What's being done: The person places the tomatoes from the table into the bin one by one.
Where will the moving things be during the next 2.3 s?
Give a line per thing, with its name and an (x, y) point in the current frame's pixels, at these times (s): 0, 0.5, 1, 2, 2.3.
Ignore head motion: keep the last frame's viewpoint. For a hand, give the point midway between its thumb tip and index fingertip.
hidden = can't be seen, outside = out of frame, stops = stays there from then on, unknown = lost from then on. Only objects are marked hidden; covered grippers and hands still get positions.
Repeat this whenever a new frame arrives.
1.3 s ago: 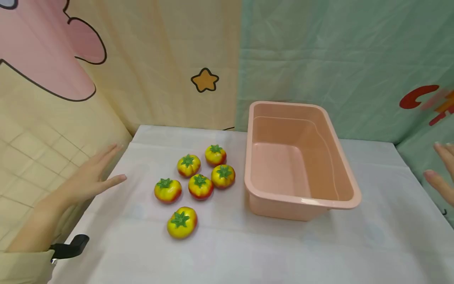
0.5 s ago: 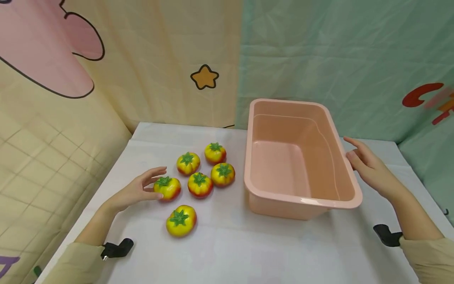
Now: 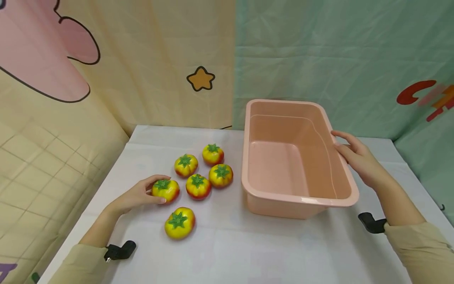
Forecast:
yellow-red tomato: (165, 191) (169, 170) (186, 150) (247, 118) hidden
left hand: (165, 190) (170, 170) (188, 149) (251, 117) unknown

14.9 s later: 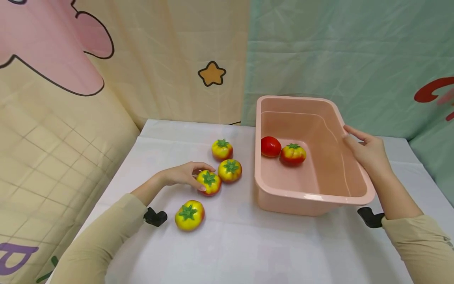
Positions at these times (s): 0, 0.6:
yellow-red tomato: (209, 182) (211, 171)
left hand: (208, 181) (211, 170)

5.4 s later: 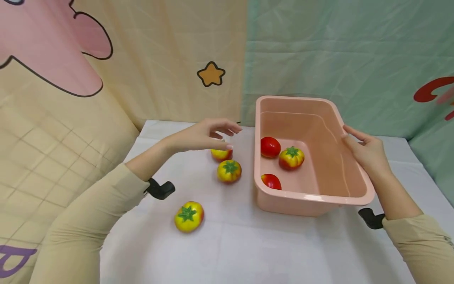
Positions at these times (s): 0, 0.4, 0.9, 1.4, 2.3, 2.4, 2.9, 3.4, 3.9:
yellow-red tomato: (189, 216) (189, 216) (189, 216) (192, 214) (211, 187) (212, 183) (220, 161) (229, 143) (246, 133)
left hand: (235, 140) (200, 178) (191, 210) (193, 213) (208, 185) (210, 181) (218, 159) (227, 137) (242, 125)

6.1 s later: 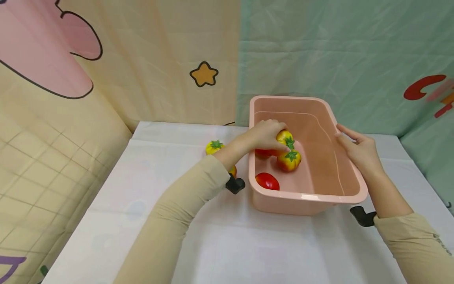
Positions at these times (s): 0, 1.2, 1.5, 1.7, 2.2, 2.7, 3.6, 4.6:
yellow-red tomato: (284, 141) (265, 164) stops
yellow-red tomato: (214, 148) (214, 148) (214, 148) (214, 148) (218, 150) (218, 148) (220, 129) (240, 112)
left hand: (288, 141) (222, 126) (217, 132) (216, 139) (216, 146) (216, 143) (218, 123) (239, 107)

